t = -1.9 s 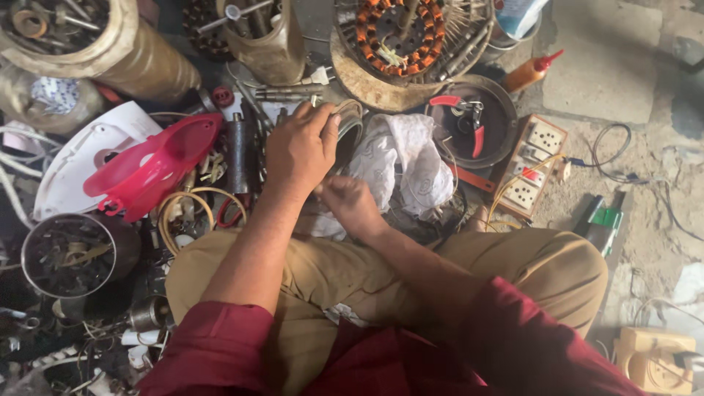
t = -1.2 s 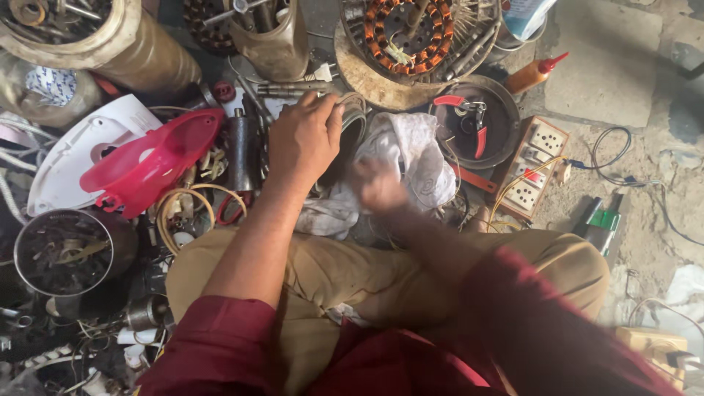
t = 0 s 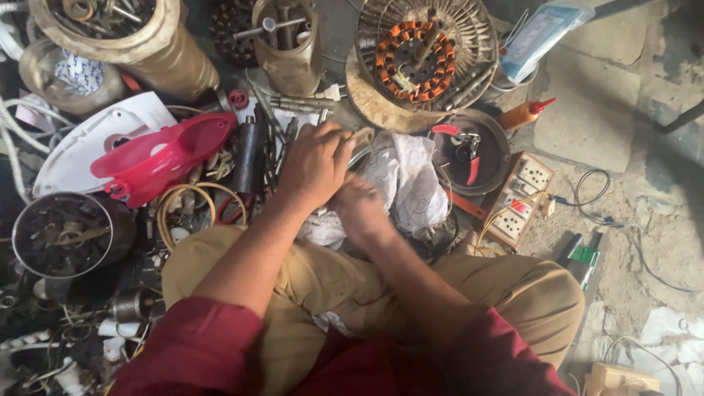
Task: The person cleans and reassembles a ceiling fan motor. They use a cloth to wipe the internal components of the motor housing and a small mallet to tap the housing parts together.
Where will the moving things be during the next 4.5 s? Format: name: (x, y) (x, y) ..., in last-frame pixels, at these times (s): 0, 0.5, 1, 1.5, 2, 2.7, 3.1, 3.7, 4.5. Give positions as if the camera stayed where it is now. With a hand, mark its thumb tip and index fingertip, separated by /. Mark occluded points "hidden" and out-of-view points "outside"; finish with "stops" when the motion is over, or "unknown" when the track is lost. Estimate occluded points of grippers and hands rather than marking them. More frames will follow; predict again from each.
round metal fan motor housing: (352, 154) (355, 149) (349, 153) (337, 149) (334, 171) (312, 187) (320, 141) (416, 260) (380, 220)
white cloth rag: (398, 185) (395, 182) (388, 187) (382, 186) (390, 183) (375, 189) (380, 187) (381, 266) (444, 192)
left hand: (349, 142)/(346, 137) (363, 139)/(353, 134) (359, 137)/(349, 135) (351, 145)/(331, 133) (338, 140)/(326, 139) (317, 163)/(299, 142) (308, 156)/(278, 117) (396, 265)/(387, 235) (350, 215)/(330, 195)
right hand: (336, 188)/(329, 187) (338, 213)/(335, 207) (356, 193)/(355, 190) (357, 188)/(349, 182) (314, 214)/(305, 205) (383, 218)/(385, 193) (400, 190)/(418, 165) (390, 268)/(382, 249) (415, 226)/(425, 206)

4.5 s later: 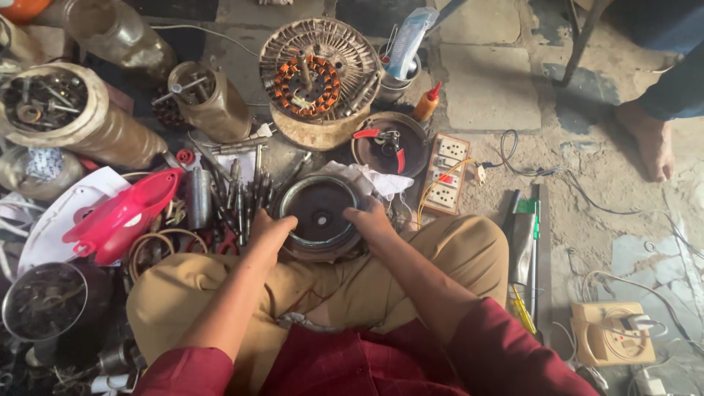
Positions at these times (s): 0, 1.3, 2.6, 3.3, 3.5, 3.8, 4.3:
round metal fan motor housing: (320, 217) (308, 194) (314, 197) (321, 200) (321, 197) (311, 194) (322, 206)
small ball bearing: hidden hidden hidden (401, 192) (400, 188) (405, 185) (318, 205)
left hand: (292, 220)/(275, 211) (289, 203)/(268, 190) (294, 208)/(263, 198) (306, 205)/(296, 201) (309, 204)/(296, 190) (297, 211)/(294, 195) (313, 217)/(289, 188)
right hand: (345, 210)/(355, 194) (386, 139)/(390, 126) (367, 142)/(371, 132) (419, 178)/(398, 180) (413, 189)/(402, 185) (408, 190)/(405, 190) (319, 214)/(312, 191)

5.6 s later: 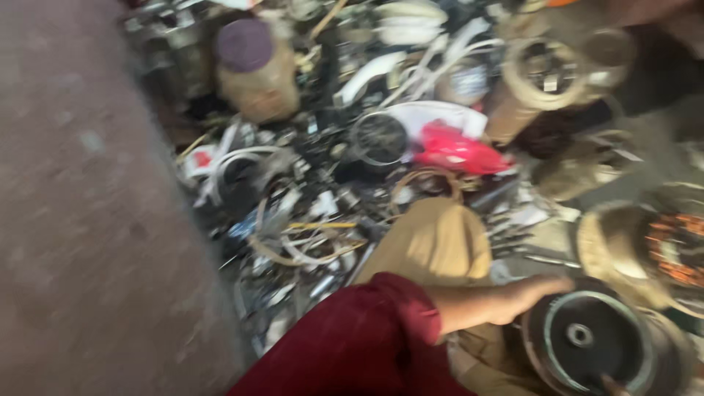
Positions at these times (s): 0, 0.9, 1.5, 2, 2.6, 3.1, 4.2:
round metal fan motor housing: (588, 341) (565, 315) (571, 340) (562, 370) (536, 377) (527, 369) outside
small ball bearing: (579, 335) (561, 308) (567, 328) hidden hidden hidden hidden
red plastic iron shell: (460, 148) (460, 148) (460, 148) (460, 148) (460, 148) (420, 169) (430, 171)
left hand: (560, 280)/(567, 293) (564, 266)/(602, 287) (579, 289)/(616, 313) (586, 252)/(582, 253) (486, 177)/(474, 174) (498, 172)/(484, 167) (578, 143)/(565, 132)
right hand: (578, 338)/(591, 331) outside (614, 388)/(592, 376) (566, 376)/(555, 364) (538, 381)/(528, 366) (538, 378)/(534, 361) outside

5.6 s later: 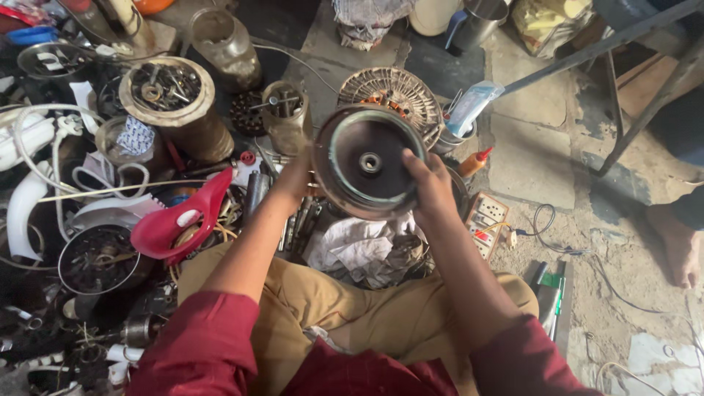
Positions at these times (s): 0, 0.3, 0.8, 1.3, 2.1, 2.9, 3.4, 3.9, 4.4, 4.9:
round metal fan motor housing: (368, 162) (359, 156) (363, 161) (353, 162) (364, 164) (348, 164) (348, 164) (348, 164) (348, 164) (357, 168)
white cloth rag: (361, 244) (361, 244) (361, 244) (361, 244) (361, 244) (384, 222) (381, 226) (380, 233) stops
steel hammer: hidden hidden hidden hidden hidden hidden hidden outside (186, 291) (434, 202)
small ball bearing: (370, 163) (359, 158) hidden hidden (354, 162) stops
left hand: (307, 140)/(329, 153) (328, 146)/(322, 131) (375, 170)/(376, 147) (368, 178)/(376, 160) (354, 163)/(351, 147) (293, 285)/(294, 271) outside outside (180, 348)/(208, 346) (372, 210)/(322, 137)
right hand: (410, 155)/(411, 148) (398, 139)/(398, 136) (591, 267)/(591, 263) (559, 349)/(570, 344) (557, 318)/(563, 315) (407, 228)/(417, 209) (384, 236)/(395, 213) (371, 262)/(380, 241) (266, 366)/(255, 314) (412, 224)/(417, 214)

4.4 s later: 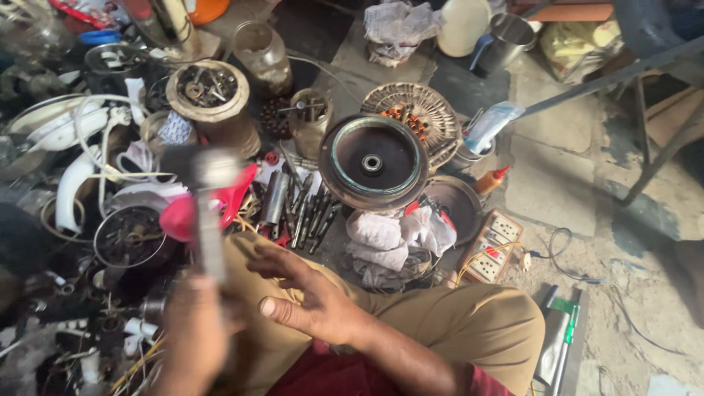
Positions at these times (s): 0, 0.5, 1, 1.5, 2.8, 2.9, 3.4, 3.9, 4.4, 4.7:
round metal fan motor housing: (374, 162) (373, 155) (379, 150) (377, 148) (376, 147) (382, 151) (393, 150) (393, 150) (380, 150) (385, 148)
steel hammer: (211, 236) (439, 176) (425, 149) (421, 140) (503, 199) (533, 225) (566, 328) (546, 342) (541, 323) (554, 316)
left hand: (200, 283)/(222, 291) (384, 185)/(347, 114) (388, 178)/(343, 104) (388, 176)/(343, 103) (383, 168)/(368, 126) (377, 155)/(376, 143) (372, 146)/(383, 151) (365, 100)/(368, 100) (356, 124)/(349, 129) (363, 121)/(355, 120)
right hand: (277, 297)/(271, 255) (419, 196)/(425, 191) (412, 162)/(411, 167) (409, 150)/(409, 164) (480, 215)/(492, 216) (511, 240)/(525, 250) (550, 326)/(554, 341) (522, 351)/(527, 353) (538, 347)/(533, 356) (509, 199)/(506, 201)

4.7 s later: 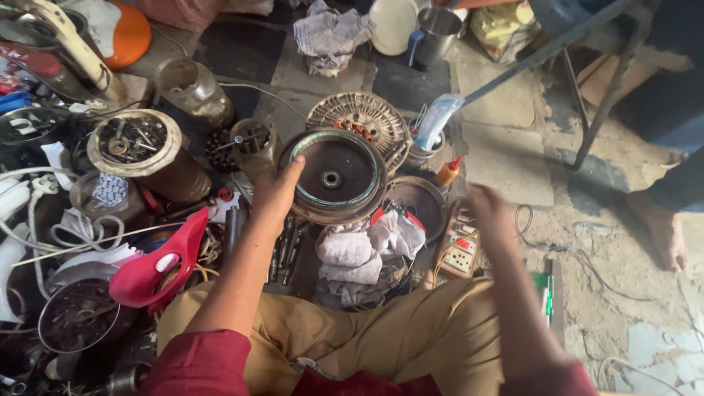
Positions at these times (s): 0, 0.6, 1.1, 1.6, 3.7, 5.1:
round metal fan motor housing: (332, 176) (472, 240) (336, 186) (323, 182) (317, 183) (323, 175)
small ball bearing: (331, 178) (335, 181) (339, 185) (325, 184) (315, 187) hidden
dark hand tool with blue tip: hidden hidden hidden hidden (371, 276) (316, 170)
left hand: (299, 159)/(293, 156) (401, 286)/(442, 318) (305, 189)/(300, 171) (288, 177)/(294, 179) (245, 214)/(255, 204) (265, 169)/(279, 159)
right hand: (468, 199)/(468, 199) (511, 189)/(458, 184) (390, 177)/(390, 168) (381, 174)/(370, 172) (376, 286)/(382, 282) (313, 177)/(310, 158)

